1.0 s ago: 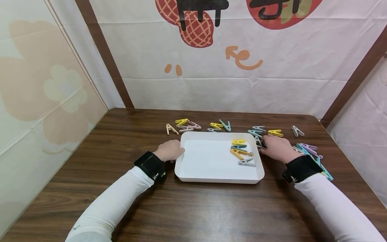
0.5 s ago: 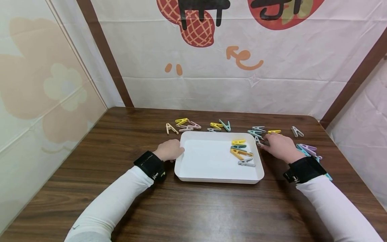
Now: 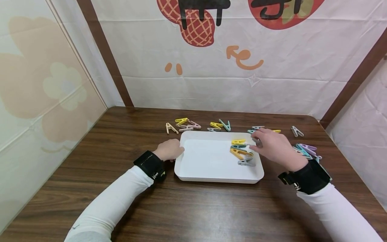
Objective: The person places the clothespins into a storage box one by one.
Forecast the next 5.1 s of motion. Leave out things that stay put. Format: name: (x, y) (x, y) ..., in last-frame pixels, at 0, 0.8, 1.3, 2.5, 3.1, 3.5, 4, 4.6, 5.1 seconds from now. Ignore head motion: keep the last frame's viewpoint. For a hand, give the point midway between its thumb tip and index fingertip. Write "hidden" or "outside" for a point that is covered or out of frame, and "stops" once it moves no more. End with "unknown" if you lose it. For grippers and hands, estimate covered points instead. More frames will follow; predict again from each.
pale gray clothespin: (256, 142) (242, 168) (241, 170) (245, 171) stops
yellow clothespin: hidden (315, 173) (315, 173) (313, 171) (315, 173) (315, 174) (313, 175) (313, 176) (304, 169)
right hand: (244, 145) (231, 169) (231, 171) (307, 167) (312, 176) (311, 177) (310, 177) (310, 182) (298, 175)

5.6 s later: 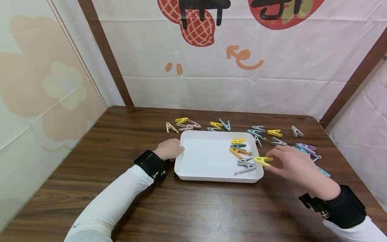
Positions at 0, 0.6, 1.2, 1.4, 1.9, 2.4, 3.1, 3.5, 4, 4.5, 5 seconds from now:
yellow clothespin: (263, 161) (248, 173) stops
gray clothespin: (299, 158) (299, 158) (299, 158) (299, 158) (299, 158) (299, 158) (299, 158) (297, 157) (298, 158) (297, 159) (293, 153)
right hand: (258, 164) (243, 173) (244, 173) (244, 173) (243, 170) (255, 159) (291, 155) (290, 158) (294, 161) (296, 165) (290, 158)

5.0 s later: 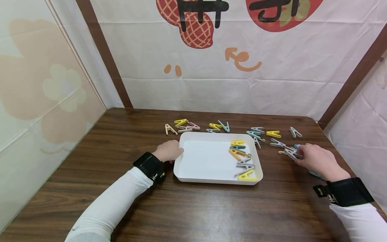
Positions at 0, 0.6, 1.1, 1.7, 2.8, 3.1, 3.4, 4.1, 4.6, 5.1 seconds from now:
gray clothespin: (291, 154) (258, 140) (229, 139) (223, 142) (228, 144) stops
right hand: (289, 159) (255, 144) (226, 141) (221, 141) (238, 137) (256, 139) (267, 149) (314, 176) (312, 177) (306, 174)

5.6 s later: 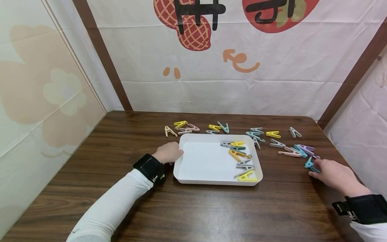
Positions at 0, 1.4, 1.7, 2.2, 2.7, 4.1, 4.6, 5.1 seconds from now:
blue clothespin: (314, 169) (244, 142) (226, 145) hidden hidden (224, 150) stops
right hand: (305, 172) (233, 144) (216, 147) (209, 150) (212, 150) (254, 143) (279, 152) (279, 154)

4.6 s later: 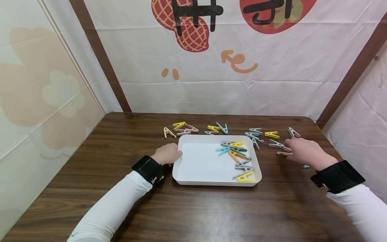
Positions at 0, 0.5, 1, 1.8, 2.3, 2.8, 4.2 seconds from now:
pale pink clothespin: (285, 152) (283, 153) (282, 154) (278, 149) (251, 143) (226, 157) (227, 164)
right hand: (278, 152) (277, 154) (275, 154) (273, 149) (245, 144) (218, 157) (240, 146)

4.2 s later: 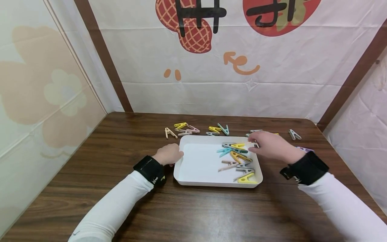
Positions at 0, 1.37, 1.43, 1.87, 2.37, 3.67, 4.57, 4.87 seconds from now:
blue clothespin: hidden (308, 167) (308, 168) (310, 166) (313, 169) (312, 170) (310, 164) (302, 156)
right hand: (241, 147) (300, 165) (301, 165) (308, 166) (311, 175) (313, 173) (307, 169) (296, 161)

